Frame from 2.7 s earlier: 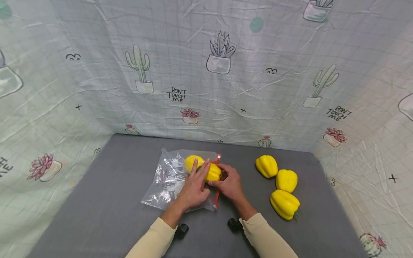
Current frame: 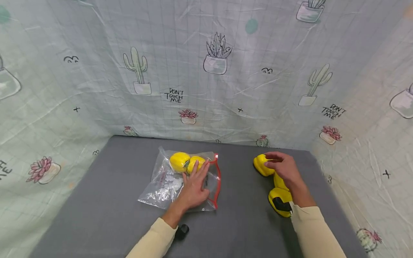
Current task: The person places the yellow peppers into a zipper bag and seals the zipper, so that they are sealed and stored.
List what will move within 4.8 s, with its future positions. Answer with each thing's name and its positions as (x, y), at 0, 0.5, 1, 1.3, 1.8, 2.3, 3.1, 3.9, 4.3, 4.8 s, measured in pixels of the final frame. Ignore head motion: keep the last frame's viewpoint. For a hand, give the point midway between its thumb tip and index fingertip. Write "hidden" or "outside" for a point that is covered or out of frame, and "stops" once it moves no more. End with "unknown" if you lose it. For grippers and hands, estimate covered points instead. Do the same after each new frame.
yellow bell pepper: (279, 181) (289, 177) (284, 178) (282, 177) (280, 172) (263, 173) (233, 179) (217, 180) (214, 182) (209, 181)
right hand: (264, 160) (288, 168) (283, 177) (281, 176) (280, 171) (263, 172) (231, 178) (214, 180) (215, 181) (209, 182)

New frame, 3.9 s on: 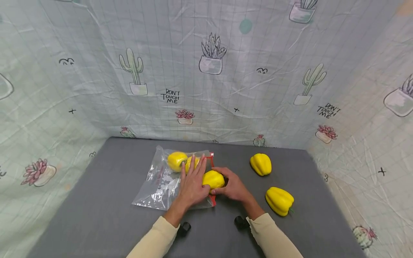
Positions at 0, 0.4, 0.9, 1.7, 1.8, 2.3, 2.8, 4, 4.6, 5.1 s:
yellow bell pepper: (214, 180) (211, 182) (206, 181) (185, 185) (186, 185) (201, 184) (180, 184) (200, 182) stops
right hand: (210, 180) (212, 181) (206, 182) (202, 181) (202, 181) (200, 183) (200, 180) (247, 173) (283, 200) (278, 193)

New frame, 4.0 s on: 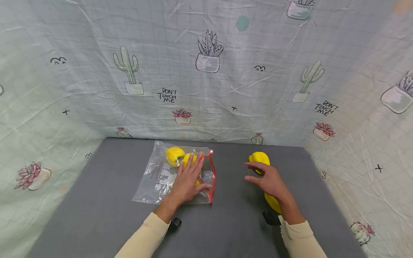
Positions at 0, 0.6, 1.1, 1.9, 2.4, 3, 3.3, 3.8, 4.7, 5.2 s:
yellow bell pepper: (197, 183) (197, 183) (197, 183) (197, 183) (197, 183) (197, 183) (190, 183) (175, 183) (165, 184) (161, 183)
yellow bell pepper: (273, 203) (278, 199) (273, 193) (256, 185) (237, 183) (221, 179) (214, 177) (209, 175) (201, 176) (178, 177)
right hand: (246, 172) (282, 199) (277, 192) (261, 185) (241, 183) (224, 178) (217, 176) (211, 174) (203, 177) (199, 180)

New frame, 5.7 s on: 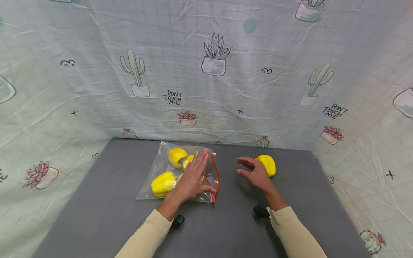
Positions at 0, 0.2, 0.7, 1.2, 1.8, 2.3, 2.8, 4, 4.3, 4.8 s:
yellow bell pepper: (164, 184) (164, 184) (164, 184) (164, 184) (164, 184) (164, 184) (164, 184) (155, 180) stops
yellow bell pepper: (267, 165) (267, 165) (265, 166) (264, 166) (255, 170) (238, 179) (220, 181) (208, 181) (208, 181) (201, 193)
right hand: (236, 166) (258, 159) (270, 165) (265, 166) (256, 170) (239, 179) (221, 179) (210, 182) (210, 184) (205, 193)

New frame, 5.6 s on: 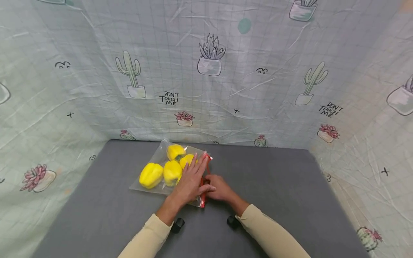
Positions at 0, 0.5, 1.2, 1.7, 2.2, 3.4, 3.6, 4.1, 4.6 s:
clear zipper bag with red seal: (172, 173) (175, 176) (179, 177) (178, 176) (184, 176) (186, 167) (186, 167) (187, 168) hidden
yellow bell pepper: (176, 153) (176, 153) (176, 153) (178, 150) (185, 148) (182, 146) (182, 146) (182, 148) hidden
yellow bell pepper: (187, 161) (187, 161) (187, 161) (200, 161) (205, 159) (207, 151) (207, 151) (205, 155) hidden
yellow bell pepper: (151, 175) (151, 175) (151, 175) (153, 177) (158, 175) (160, 176) (160, 176) (158, 174) hidden
yellow bell pepper: (172, 173) (172, 173) (172, 173) hidden hidden hidden hidden (191, 176) hidden
yellow bell pepper: (191, 191) (185, 185) (185, 185) (193, 186) (199, 186) (206, 175) (205, 175) (205, 179) hidden
left hand: (210, 172) (214, 175) (214, 148) (214, 151) (216, 149) (207, 138) (207, 137) (207, 141) unknown
right hand: (201, 191) (210, 181) (216, 157) (215, 153) (218, 151) (217, 189) (218, 194) (217, 199) unknown

